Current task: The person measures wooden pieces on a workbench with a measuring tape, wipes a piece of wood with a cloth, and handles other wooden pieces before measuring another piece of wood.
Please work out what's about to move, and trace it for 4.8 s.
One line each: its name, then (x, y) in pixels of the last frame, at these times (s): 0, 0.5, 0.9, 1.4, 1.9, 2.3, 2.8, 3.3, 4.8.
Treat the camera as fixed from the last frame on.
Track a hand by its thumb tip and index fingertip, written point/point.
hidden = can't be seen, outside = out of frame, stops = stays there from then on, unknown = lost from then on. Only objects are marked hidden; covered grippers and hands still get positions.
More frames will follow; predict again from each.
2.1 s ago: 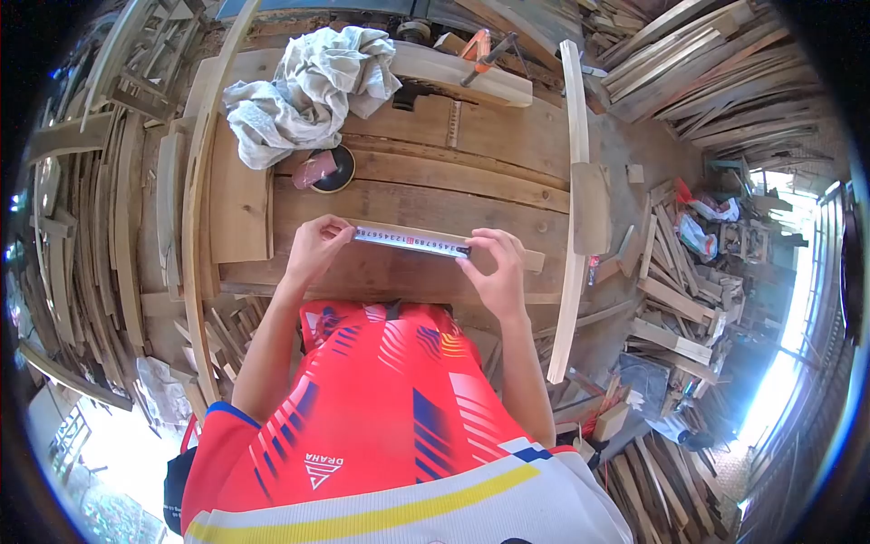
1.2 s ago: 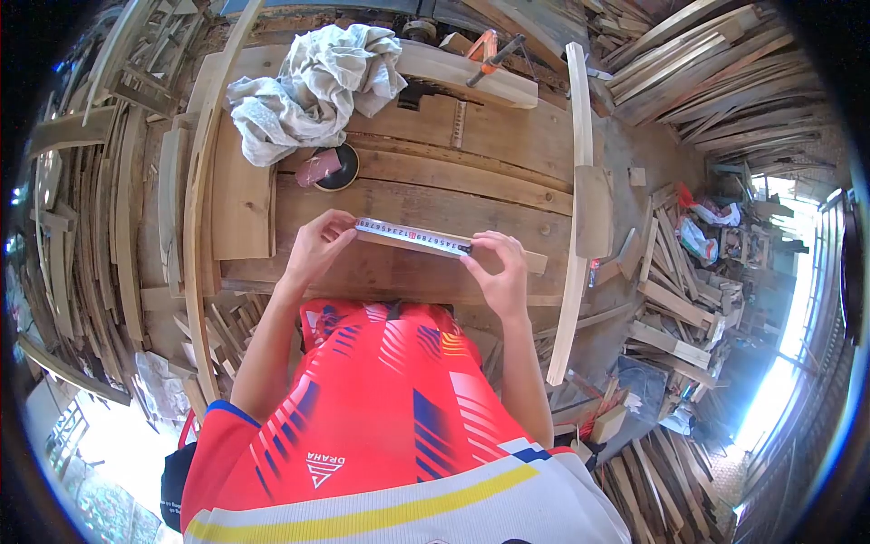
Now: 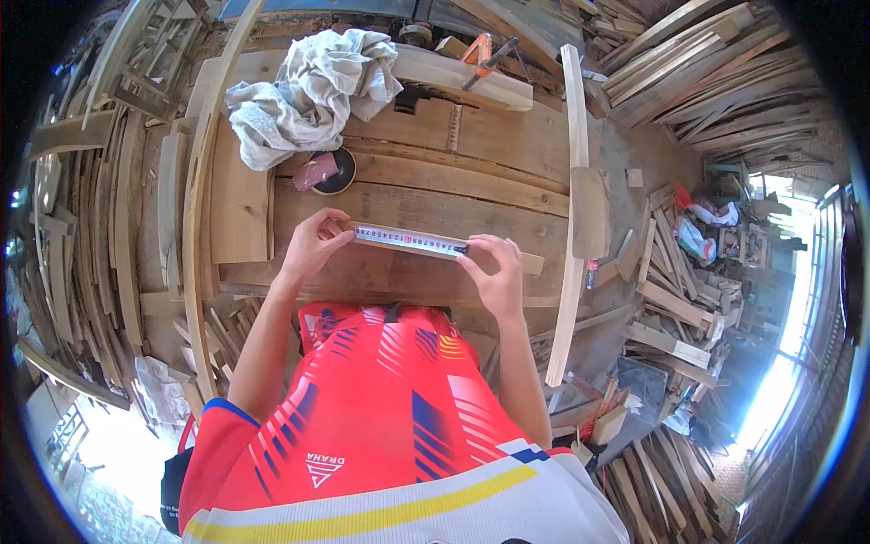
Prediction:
short measuring tape strip: (411, 241) (410, 241) (410, 241) (410, 241) (410, 241) (411, 242) (411, 242) (411, 242) (554, 225)
tapered wooden piece: (436, 242) (436, 242) (436, 242) (436, 242) (436, 242) (436, 242) (436, 242) (436, 242) (523, 270)
left hand: (351, 234)/(345, 221) (352, 237)/(351, 221) (356, 242)/(356, 223) (357, 241)/(356, 224) (356, 241)/(356, 222) (356, 242)/(356, 223) (356, 241)/(355, 223) (357, 240)/(357, 222) (484, 275)/(486, 241)
right hand: (462, 259)/(472, 246) (462, 259)/(473, 246) (462, 260)/(473, 246) (463, 260)/(474, 246) (462, 260)/(473, 246) (462, 260)/(473, 246) (462, 261)/(473, 247) (462, 261)/(472, 247) (588, 259)/(585, 252)

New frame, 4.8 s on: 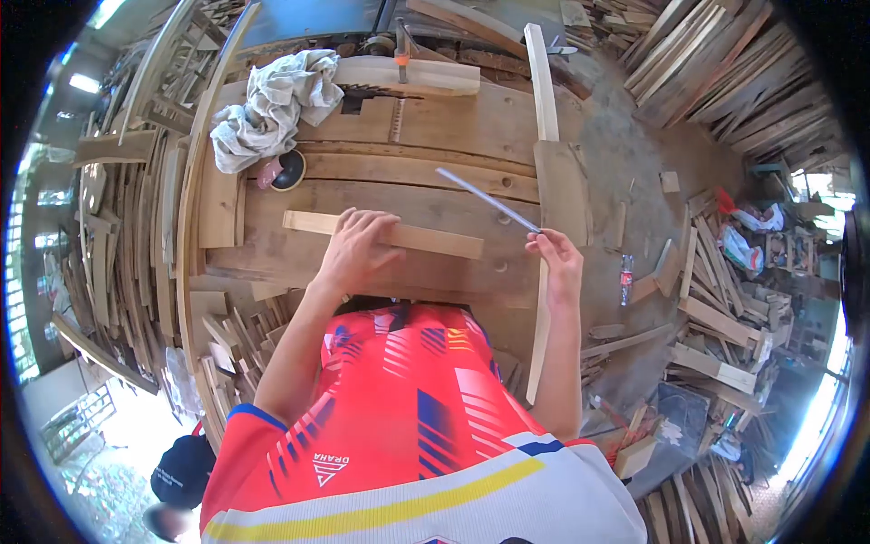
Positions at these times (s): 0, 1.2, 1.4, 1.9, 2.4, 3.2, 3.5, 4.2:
short measuring tape strip: (489, 200) (448, 192) (449, 192) (451, 191) (451, 194) (451, 197) (452, 197) (401, 225)
tapered wooden piece: (398, 235) (402, 216) stops
left hand: (399, 255)/(394, 218) (399, 180)/(393, 176) (402, 180)/(393, 173) (403, 178)/(396, 174) (402, 185)/(398, 179) (403, 189)/(399, 183) (402, 189)/(398, 185) (343, 231)/(334, 231)
right hand: (538, 238)/(536, 231) (487, 210)/(496, 199) (490, 209)/(498, 198) (493, 207)/(499, 198) (493, 207)/(499, 198) (494, 210)/(499, 201) (494, 210)/(500, 200) (454, 234)/(460, 218)

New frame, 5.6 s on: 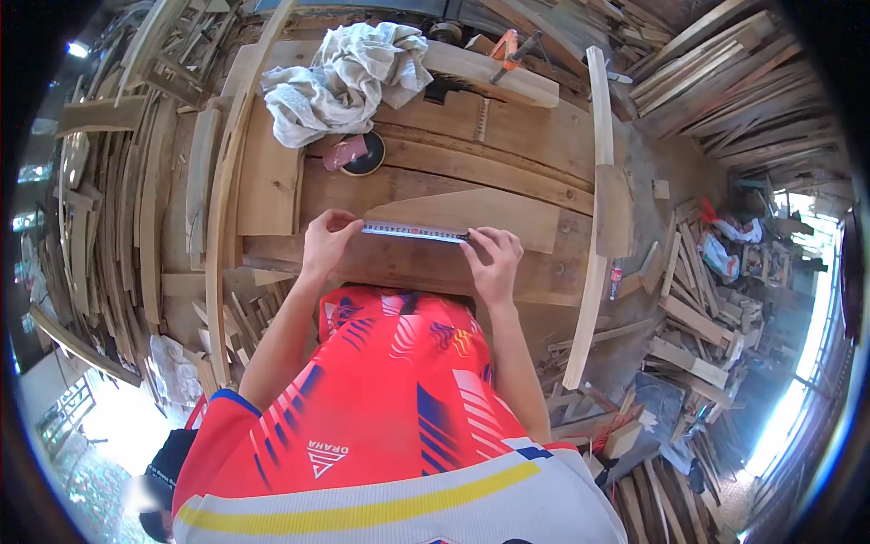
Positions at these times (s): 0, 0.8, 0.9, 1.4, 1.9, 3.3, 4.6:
short measuring tape strip: (415, 233) (415, 232) (416, 231) (414, 231) (429, 232) (516, 248) (538, 260)
left hand: (358, 222)/(352, 219) (363, 224)/(359, 222) (366, 226)/(362, 221) (364, 224)/(350, 223) (379, 222)/(371, 220) (488, 244)/(474, 240) (495, 277)/(490, 273)
right hand: (464, 247)/(473, 234) (468, 243)/(473, 242) (472, 238)/(474, 244) (461, 238)/(465, 249) (484, 246)/(487, 238) (551, 260)/(555, 252) (568, 244)/(563, 243)

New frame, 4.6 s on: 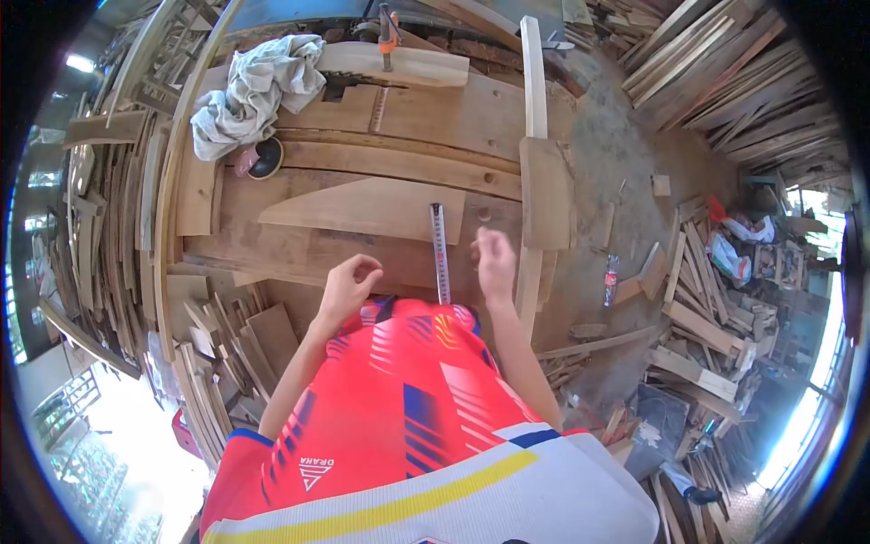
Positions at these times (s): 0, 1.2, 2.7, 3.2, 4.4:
short measuring tape strip: (440, 253) (460, 240) (449, 249) (449, 248) (331, 232)
left hand: (377, 271)/(375, 266) (460, 193)/(463, 177) (462, 211)/(461, 195) (462, 210)/(461, 196) (331, 178)/(335, 170)
right hand: (477, 233)/(475, 233) (462, 248)/(466, 249) (452, 257)/(455, 257) (453, 256)/(455, 256) (329, 235)/(336, 237)

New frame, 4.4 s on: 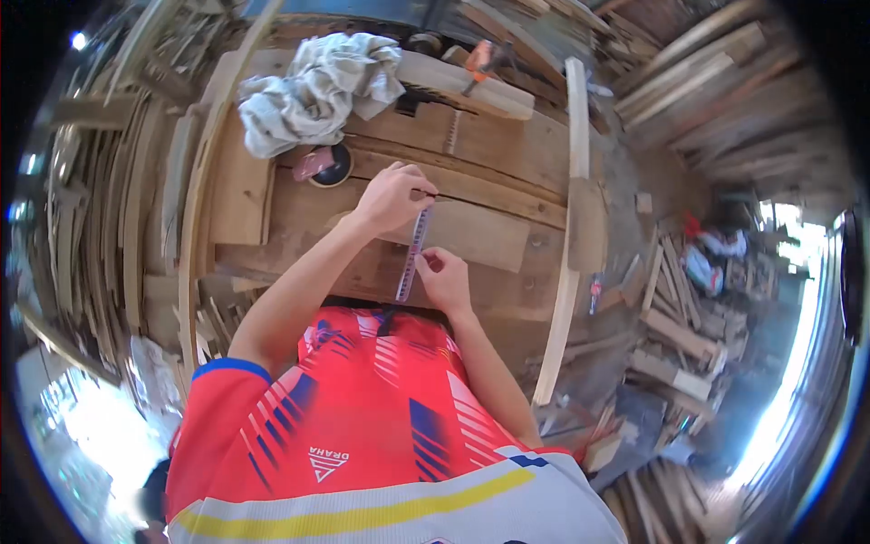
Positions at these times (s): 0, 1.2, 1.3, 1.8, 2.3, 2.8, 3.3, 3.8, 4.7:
short measuring tape strip: (415, 252) (448, 254) (448, 253) (450, 255) (428, 248) (406, 254) (411, 257) (420, 255) (520, 178)
left hand: (429, 201)/(431, 193) (466, 212)/(466, 202) (466, 213)/(466, 204) (466, 215)/(467, 203) (442, 210)/(443, 195) (420, 220)/(425, 201) (420, 218)/(420, 200) (422, 213)/(418, 198) (448, 232)/(418, 218)
right hand: (418, 256)/(420, 257) (454, 259)/(457, 264) (454, 260)/(458, 265) (455, 262)/(459, 267) (436, 255)/(438, 257) (409, 262)/(413, 264) (413, 266)/(420, 268) (427, 267)/(432, 269) (537, 189)/(534, 190)

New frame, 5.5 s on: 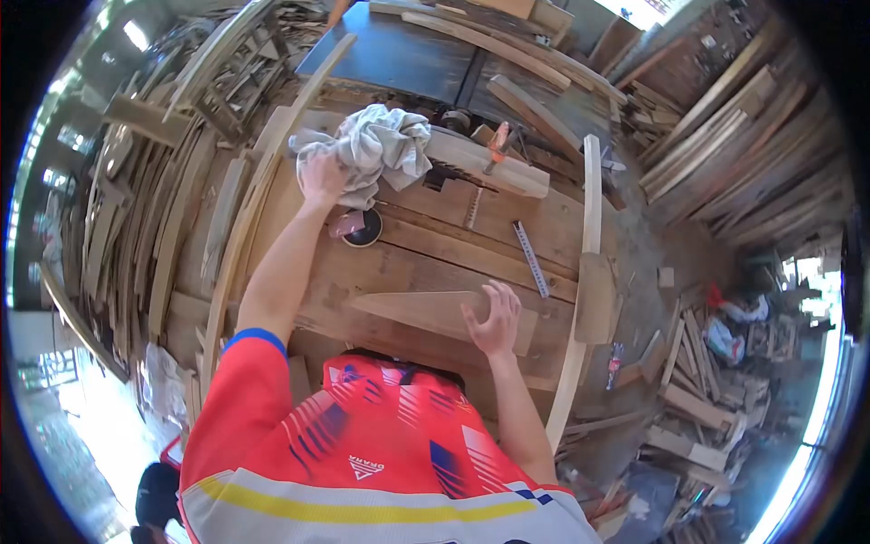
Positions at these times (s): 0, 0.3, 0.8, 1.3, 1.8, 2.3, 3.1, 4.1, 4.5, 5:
tapered wooden piece: (449, 314) (450, 315) (462, 294) (481, 300) (499, 338) (504, 328) (522, 314) (490, 276) (443, 327) (406, 310)
crumpled white cloth: (364, 151) (279, 143) (323, 228) (462, 199) (446, 229) (464, 236) (458, 266) (408, 228) (378, 202) (352, 194)
left hand: (348, 168)/(333, 150) (230, 124)/(226, 142) (311, 238)/(310, 220) (468, 244)/(465, 227) (448, 231)/(445, 210) (491, 278)/(485, 247) (512, 273)/(525, 268) (459, 279)/(458, 257) (431, 251)/(433, 232) (390, 228)/(387, 199)
right hand: (463, 307)/(487, 286) (456, 342)/(472, 289) (453, 324)/(476, 291) (499, 274)/(459, 271) (511, 320)/(473, 333) (524, 330)/(501, 328) (540, 329)/(512, 340) (492, 294)/(457, 282) (480, 325)/(432, 312) (435, 307)/(399, 302)

